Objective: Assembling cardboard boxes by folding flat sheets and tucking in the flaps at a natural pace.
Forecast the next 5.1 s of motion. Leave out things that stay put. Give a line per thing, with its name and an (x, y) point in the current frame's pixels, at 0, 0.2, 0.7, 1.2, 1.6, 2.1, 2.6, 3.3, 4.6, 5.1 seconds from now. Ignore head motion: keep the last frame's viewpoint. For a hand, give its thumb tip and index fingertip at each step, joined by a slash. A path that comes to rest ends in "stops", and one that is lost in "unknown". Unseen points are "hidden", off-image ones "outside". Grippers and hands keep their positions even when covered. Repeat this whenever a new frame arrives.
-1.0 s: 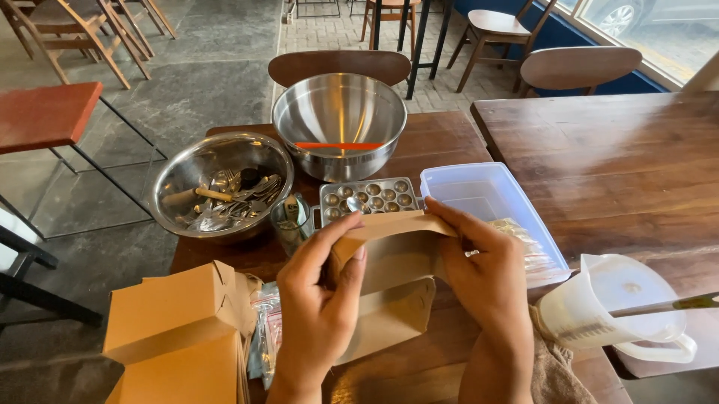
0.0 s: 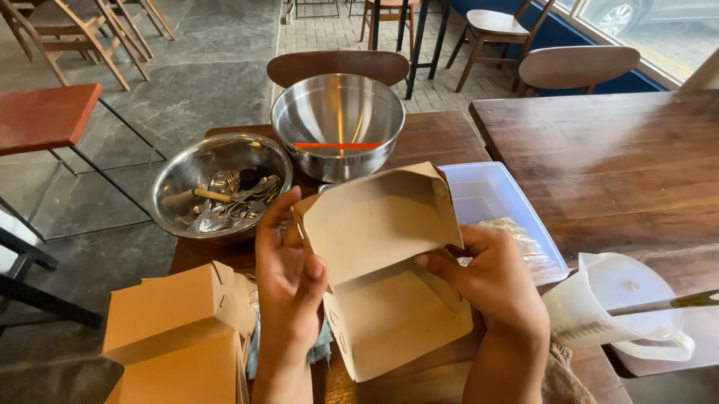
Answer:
brown cardboard takeout box: (384, 267) (392, 252) (386, 229) (376, 230) (378, 237) (388, 247) (383, 244) (358, 257) (307, 300) (314, 293)
left hand: (318, 264)/(295, 193) (364, 268)/(297, 179) (366, 248)/(369, 272) (353, 248)/(365, 231) (351, 253)/(356, 264) (357, 256)/(357, 273) (346, 251)/(352, 235) (320, 247)/(319, 247) (292, 243)/(303, 227) (273, 250)/(271, 230)
right hand: (418, 261)/(421, 250) (429, 243)/(434, 249) (481, 207)/(457, 184) (466, 221)/(447, 212) (457, 226)/(434, 223) (462, 223)/(480, 259) (476, 240)/(435, 237) (457, 280)/(417, 255) (399, 334)/(403, 311) (400, 324)/(407, 311)

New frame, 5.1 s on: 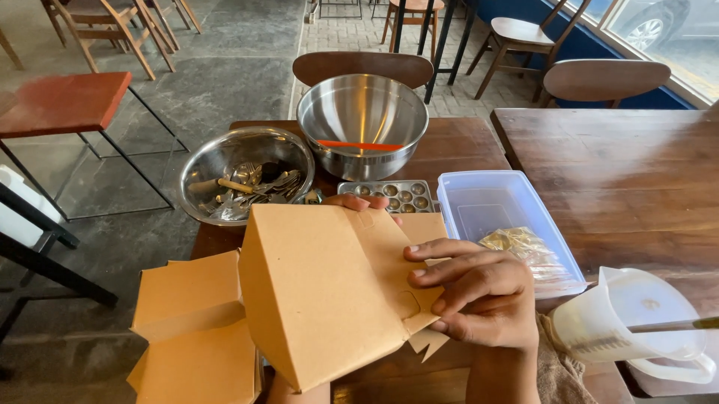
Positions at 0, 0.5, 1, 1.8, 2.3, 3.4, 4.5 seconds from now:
brown cardboard takeout box: (340, 290) (336, 301) (340, 282) (334, 230) (346, 196) (357, 219) (372, 251)
left hand: (297, 245)/(296, 225) (297, 248)/(282, 227) (376, 225)/(323, 197) (393, 252)/(395, 224) (377, 263)/(384, 231) (432, 298)/(435, 268) (422, 296)/(426, 288)
right hand: (433, 325)/(441, 313) (433, 344)/(439, 303) (435, 293)/(455, 226) (395, 274)/(425, 215) (405, 282)/(431, 244) (446, 291)/(450, 281) (471, 307)/(462, 236)

